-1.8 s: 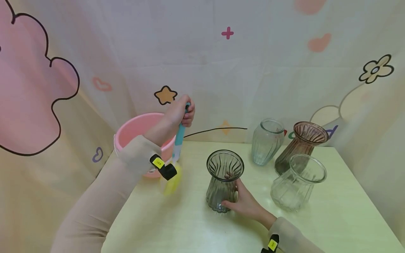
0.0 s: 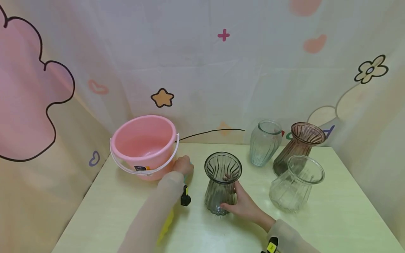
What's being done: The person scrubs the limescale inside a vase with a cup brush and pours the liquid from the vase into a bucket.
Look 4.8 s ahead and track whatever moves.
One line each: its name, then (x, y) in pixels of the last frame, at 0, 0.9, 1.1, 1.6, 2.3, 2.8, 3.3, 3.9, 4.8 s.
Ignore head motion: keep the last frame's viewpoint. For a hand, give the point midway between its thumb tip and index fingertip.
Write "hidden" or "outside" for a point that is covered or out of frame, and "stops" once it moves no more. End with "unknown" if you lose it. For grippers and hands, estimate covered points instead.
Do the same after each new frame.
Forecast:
smoky gray ribbed glass vase: (221, 184) (221, 184) (221, 184) (221, 184) (219, 179) (211, 152) (198, 137) (193, 120) (186, 112)
left hand: (192, 164) (198, 160) (202, 160) (201, 173) (153, 153) (120, 140) stops
right hand: (223, 184) (223, 185) (223, 184) (221, 184) (219, 177) (215, 156) (207, 141) (196, 121) (190, 113)

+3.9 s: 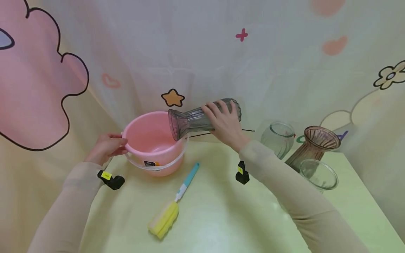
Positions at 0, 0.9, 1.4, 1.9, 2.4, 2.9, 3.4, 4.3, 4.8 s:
smoky gray ribbed glass vase: (204, 118) (199, 110) (196, 112) (206, 129) (217, 146) (223, 145) (224, 142) stops
left hand: (132, 137) (132, 137) (132, 128) (197, 134) (215, 146) (220, 145) (220, 142) (218, 142) (210, 155)
right hand: (207, 120) (202, 111) (208, 120) (210, 133) (219, 147) (224, 146) (224, 145) (224, 142) (234, 152)

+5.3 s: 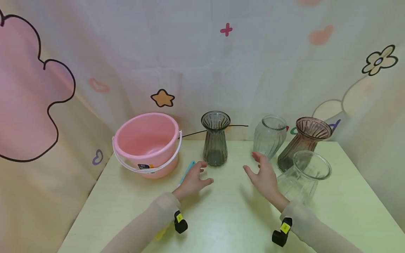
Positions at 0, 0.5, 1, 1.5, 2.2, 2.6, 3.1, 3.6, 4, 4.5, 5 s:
pale blue rounded glass vase: (269, 138) (269, 138) (269, 138) (270, 139) (264, 144) (261, 151) (252, 162) (232, 172) (225, 177) (224, 181) (224, 181)
left hand: (211, 168) (244, 153) (258, 136) (267, 128) (260, 135) (257, 142) (248, 153) (229, 163) (221, 169) (221, 172) (217, 172)
right hand: (246, 158) (253, 166) (252, 176) (250, 178) (264, 161) (262, 156) (255, 163) (237, 171) (230, 175) (230, 179) (229, 179)

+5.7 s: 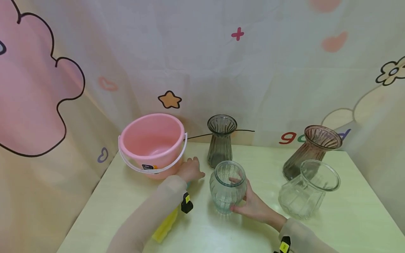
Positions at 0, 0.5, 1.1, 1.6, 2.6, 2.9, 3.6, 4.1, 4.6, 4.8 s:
yellow sponge cup brush with blue handle: (177, 202) (177, 201) (175, 200) (180, 191) (206, 132) (223, 140) (231, 179) (230, 185) (229, 174) (229, 165)
left hand: (201, 165) (198, 164) (205, 161) (205, 148) (198, 71) (222, 88) (236, 145) (235, 157) (231, 136) (231, 125)

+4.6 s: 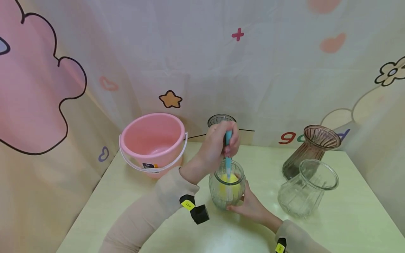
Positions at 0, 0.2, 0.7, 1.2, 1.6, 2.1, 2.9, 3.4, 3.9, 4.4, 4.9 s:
yellow sponge cup brush with blue handle: (228, 171) (228, 162) (228, 173) (225, 181) (223, 181) (226, 181) (230, 175) (226, 180) (226, 175) (228, 165) (227, 177)
left hand: (231, 135) (230, 125) (228, 137) (229, 151) (225, 149) (231, 151) (235, 137) (231, 149) (228, 140) (230, 125) (230, 143)
right hand: (231, 186) (231, 186) (230, 186) (231, 185) (231, 186) (228, 192) (226, 194) stops

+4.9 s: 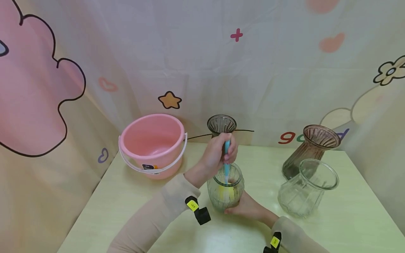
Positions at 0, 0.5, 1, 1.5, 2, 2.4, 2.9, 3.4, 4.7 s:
yellow sponge cup brush with blue handle: (227, 178) (224, 179) (226, 179) (229, 167) (227, 178) (225, 180) (224, 181) (228, 170) (222, 182)
left hand: (230, 143) (227, 146) (230, 146) (230, 127) (232, 146) (229, 149) (228, 149) (231, 129) (226, 151)

